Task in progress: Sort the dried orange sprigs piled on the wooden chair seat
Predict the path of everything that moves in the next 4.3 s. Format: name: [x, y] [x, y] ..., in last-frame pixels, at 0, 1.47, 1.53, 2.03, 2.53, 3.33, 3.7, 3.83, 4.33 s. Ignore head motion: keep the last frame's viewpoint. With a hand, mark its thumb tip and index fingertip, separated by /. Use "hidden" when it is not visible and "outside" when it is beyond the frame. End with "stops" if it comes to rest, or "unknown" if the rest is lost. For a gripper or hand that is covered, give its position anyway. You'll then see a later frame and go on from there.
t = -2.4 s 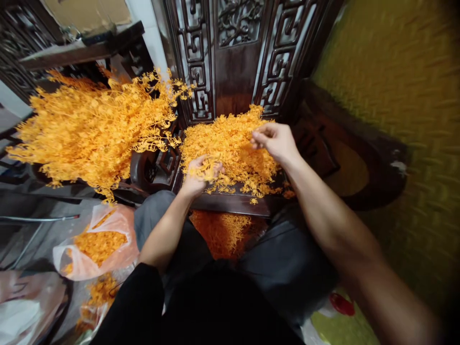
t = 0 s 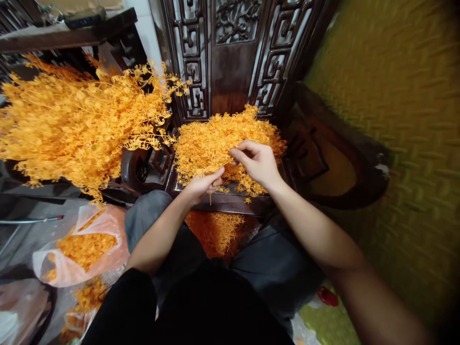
small bunch of dried orange sprigs: [214, 176] [215, 177] [217, 175] [219, 176] [210, 169] [209, 170] [209, 171] [209, 172] [202, 174]
left hand: [227, 165]/[215, 182] [227, 181]/[219, 187] [226, 181]/[220, 188] [231, 179]/[224, 188] [223, 162]/[213, 174] [220, 165]/[213, 173] [227, 172]/[215, 173] [226, 172]/[214, 172] [211, 181]/[204, 176]
right hand: [231, 150]/[233, 152] [230, 167]/[229, 162] [228, 174]/[229, 168] [232, 162]/[236, 158] [247, 147]/[248, 141] [232, 169]/[231, 159] [226, 183]/[232, 171] [223, 186]/[235, 174] [236, 154]/[240, 150]

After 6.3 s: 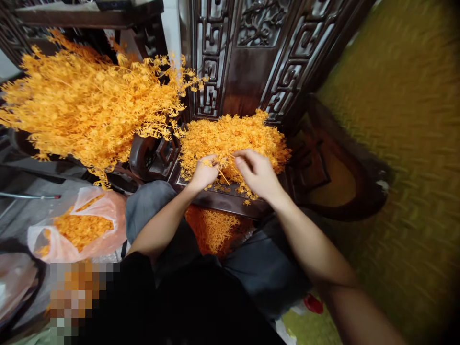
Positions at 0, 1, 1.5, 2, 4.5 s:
small bunch of dried orange sprigs: [219, 165] [208, 155] [218, 166] [223, 168] hidden
left hand: [222, 163]/[217, 167] [210, 148]/[203, 152] [223, 164]/[214, 165] [222, 175]/[216, 173] [207, 221]/[208, 216]
right hand: [236, 158]/[234, 156] [236, 176]/[253, 186] unknown

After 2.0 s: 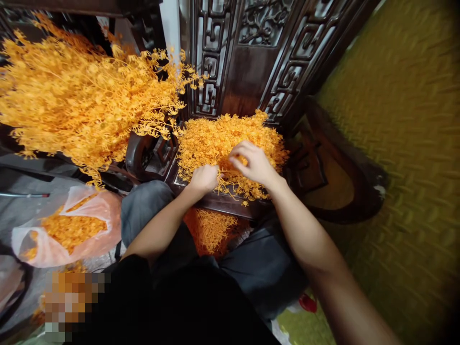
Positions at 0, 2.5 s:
left hand: [221, 175]/[215, 173] [205, 222]/[206, 217]
right hand: [232, 160]/[228, 156] [199, 238]/[199, 232]

